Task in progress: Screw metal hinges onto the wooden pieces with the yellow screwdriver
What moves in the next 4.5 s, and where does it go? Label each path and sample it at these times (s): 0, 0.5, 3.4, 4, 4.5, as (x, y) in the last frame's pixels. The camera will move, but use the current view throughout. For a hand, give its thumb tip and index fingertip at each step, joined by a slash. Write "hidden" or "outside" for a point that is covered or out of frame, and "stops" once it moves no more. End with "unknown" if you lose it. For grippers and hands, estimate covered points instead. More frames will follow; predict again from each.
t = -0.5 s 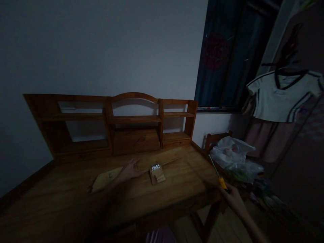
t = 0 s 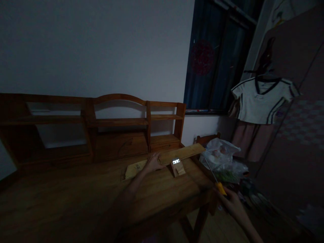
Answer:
yellow and black screwdriver: (220, 188) (231, 199) (196, 168) stops
right hand: (216, 190)/(214, 191) (230, 204)/(228, 202) (198, 175)/(200, 170) stops

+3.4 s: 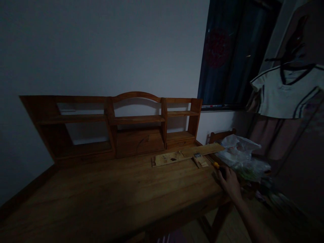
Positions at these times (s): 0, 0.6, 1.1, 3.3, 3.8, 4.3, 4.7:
yellow and black screwdriver: (216, 165) (216, 164) (217, 165) (218, 164) (211, 162) (169, 144) (155, 150)
wooden plank with hinged block: (190, 154) (190, 154) (189, 153) (138, 174) (137, 177) stops
right hand: (219, 172)/(221, 167) (219, 172)/(220, 168) (220, 173)/(220, 168) (221, 173)/(223, 169) (215, 170)/(217, 164) (171, 135)/(174, 134) (154, 145)/(164, 138)

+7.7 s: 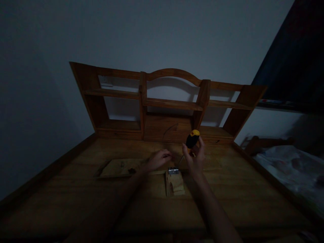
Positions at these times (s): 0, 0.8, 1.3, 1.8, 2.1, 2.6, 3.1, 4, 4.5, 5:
yellow and black screwdriver: (188, 149) (186, 148) (185, 143) (183, 144) (182, 144) (181, 144) (185, 146) stops
left hand: (171, 158)/(173, 158) (172, 158)/(174, 159) (173, 158)/(174, 159) (173, 159)/(174, 160) (176, 163)/(177, 162) (176, 148)/(177, 140) (193, 140)/(195, 126) (194, 133)/(198, 130) (190, 133)/(196, 128) (190, 134)/(199, 129)
right hand: (183, 146)/(197, 136) (184, 146)/(196, 136) (183, 144)/(186, 140) (180, 145)/(181, 144) (178, 147)/(182, 139) (178, 147)/(179, 140) (195, 144)/(188, 140) (188, 151)/(186, 152) stops

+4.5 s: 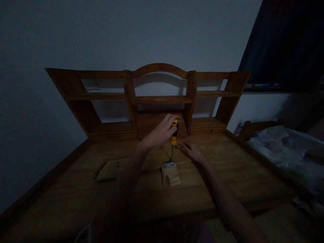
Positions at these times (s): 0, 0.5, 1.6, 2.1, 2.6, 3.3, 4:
left hand: (177, 125)/(184, 120) (177, 126)/(186, 121) (180, 129)/(179, 121) (179, 129)/(176, 123) (178, 132)/(182, 120) (181, 129)/(179, 122) (179, 127)/(182, 120)

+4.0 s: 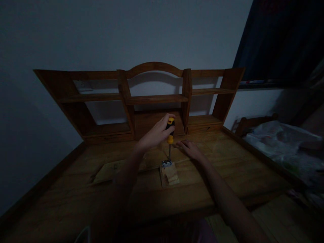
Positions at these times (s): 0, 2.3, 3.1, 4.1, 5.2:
left hand: (175, 126)/(177, 119) (179, 131)/(179, 120) (178, 129)/(178, 121) (175, 129)/(179, 121) (178, 134)/(176, 121)

